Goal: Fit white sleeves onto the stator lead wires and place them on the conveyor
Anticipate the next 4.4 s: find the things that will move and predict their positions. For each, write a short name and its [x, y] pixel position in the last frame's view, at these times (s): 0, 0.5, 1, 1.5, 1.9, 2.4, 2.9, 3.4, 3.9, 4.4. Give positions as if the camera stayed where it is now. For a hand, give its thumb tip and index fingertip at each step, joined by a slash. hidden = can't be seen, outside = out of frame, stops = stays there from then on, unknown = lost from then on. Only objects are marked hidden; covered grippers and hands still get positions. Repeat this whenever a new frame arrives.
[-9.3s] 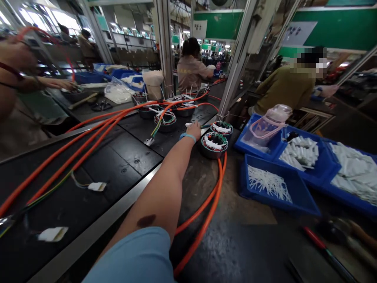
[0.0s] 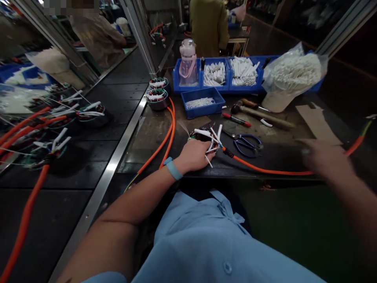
white cable tie: hidden hidden hidden hidden hidden [238, 135] [225, 163] [214, 153] [215, 150] [210, 159]
left hand: [215, 155]/[210, 149] [214, 144]/[209, 151] [217, 154]/[212, 143] [212, 150]/[214, 147] [210, 149]/[214, 146] [213, 153]/[213, 143] [204, 155]/[200, 138] [211, 150]/[208, 145] [210, 141]/[212, 142] [216, 153]/[220, 153]
right hand: [297, 151]/[290, 143] [236, 143]/[226, 136] [228, 147]/[223, 143] [235, 134]/[233, 129] [297, 70]/[300, 69] [255, 151]/[255, 149] [248, 185]/[247, 185] [224, 164]/[220, 163] [216, 155]/[221, 151] [216, 158]/[218, 160]

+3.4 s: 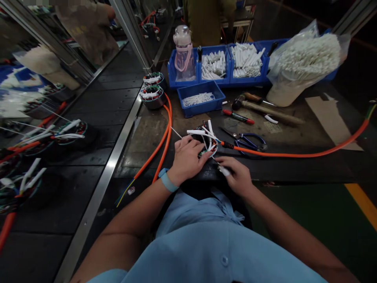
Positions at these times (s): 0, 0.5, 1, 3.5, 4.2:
stator with orange cable: [201, 145] [202, 145] [202, 143] [192, 147] [191, 149]
white cable tie: [213, 158] [213, 155] [208, 165] [176, 127] [173, 132]
left hand: [210, 154]/[206, 149] [207, 145]/[210, 146] [215, 159]/[219, 158] [186, 161]/[191, 151] [193, 160]/[192, 145]
right hand: [223, 170]/[219, 169] [215, 161]/[220, 155] [215, 164]/[217, 166] [214, 159]/[207, 149] [203, 158]/[200, 156]

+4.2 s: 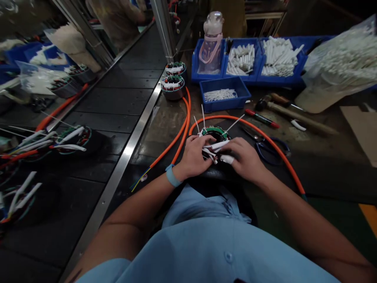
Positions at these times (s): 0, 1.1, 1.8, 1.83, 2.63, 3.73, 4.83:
white cable tie: [197, 125] [197, 125] [195, 124] [195, 124] [189, 132] [198, 124] [201, 125]
white insulating sleeve: hidden hidden hidden hidden hidden [230, 159] [217, 154]
left hand: [213, 156]/[215, 141] [216, 161]/[218, 140] [217, 159]/[215, 146] [216, 158]/[216, 145] [204, 156]/[212, 140] [218, 162]/[217, 142] [217, 158]/[217, 139]
right hand: [225, 156]/[221, 153] [226, 151]/[220, 149] [219, 152]/[216, 152] [221, 150]/[216, 150] [280, 49]/[279, 53] [241, 171]/[232, 161] [225, 161]/[219, 154]

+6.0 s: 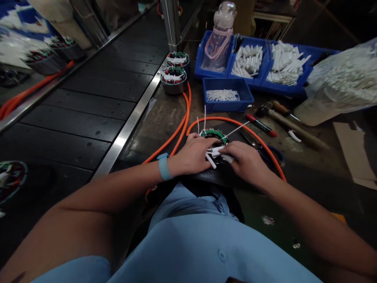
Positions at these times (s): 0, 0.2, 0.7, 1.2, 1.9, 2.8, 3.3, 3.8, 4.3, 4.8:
white insulating sleeve: hidden hidden hidden hidden hidden hidden hidden hidden [243, 143] [228, 156]
left hand: [216, 162]/[219, 145] [215, 166]/[216, 144] [217, 164]/[217, 140] [217, 166]/[209, 157] [222, 156]/[215, 155] [215, 161]/[210, 157] [215, 163]/[218, 152] [213, 157]/[217, 149] [218, 170]/[218, 148] [217, 168]/[216, 153]
right hand: [231, 156]/[219, 155] [233, 162]/[220, 157] [224, 157]/[214, 158] [222, 145]/[219, 147] [222, 175]/[217, 171] [221, 152]/[216, 153] [261, 74]/[258, 68] [255, 63]/[251, 59] [251, 147]/[251, 142] [236, 155]/[230, 153]

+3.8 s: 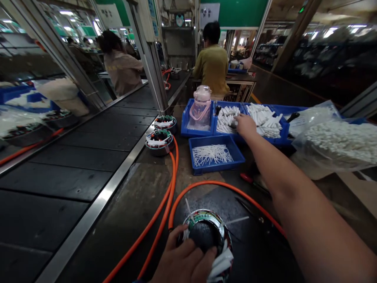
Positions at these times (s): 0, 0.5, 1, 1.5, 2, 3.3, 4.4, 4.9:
stator with orange cable: [205, 244] [210, 247] [211, 254] [212, 254] [209, 255] [221, 267] stops
white cable tie: hidden hidden [190, 218] [193, 220] [186, 219] [194, 224] stops
white insulating sleeve: hidden [256, 257] outside outside [219, 269] outside stops
left hand: [213, 282]/[218, 256] outside/[220, 252] outside/[217, 263] outside/[216, 266] outside/[219, 270] outside outside/[225, 281] outside/[222, 276]
right hand: [239, 123]/[234, 119] [270, 271]/[266, 257] outside/[240, 279] outside [241, 271]/[221, 258] outside [242, 281]/outside [250, 279]/[235, 281]

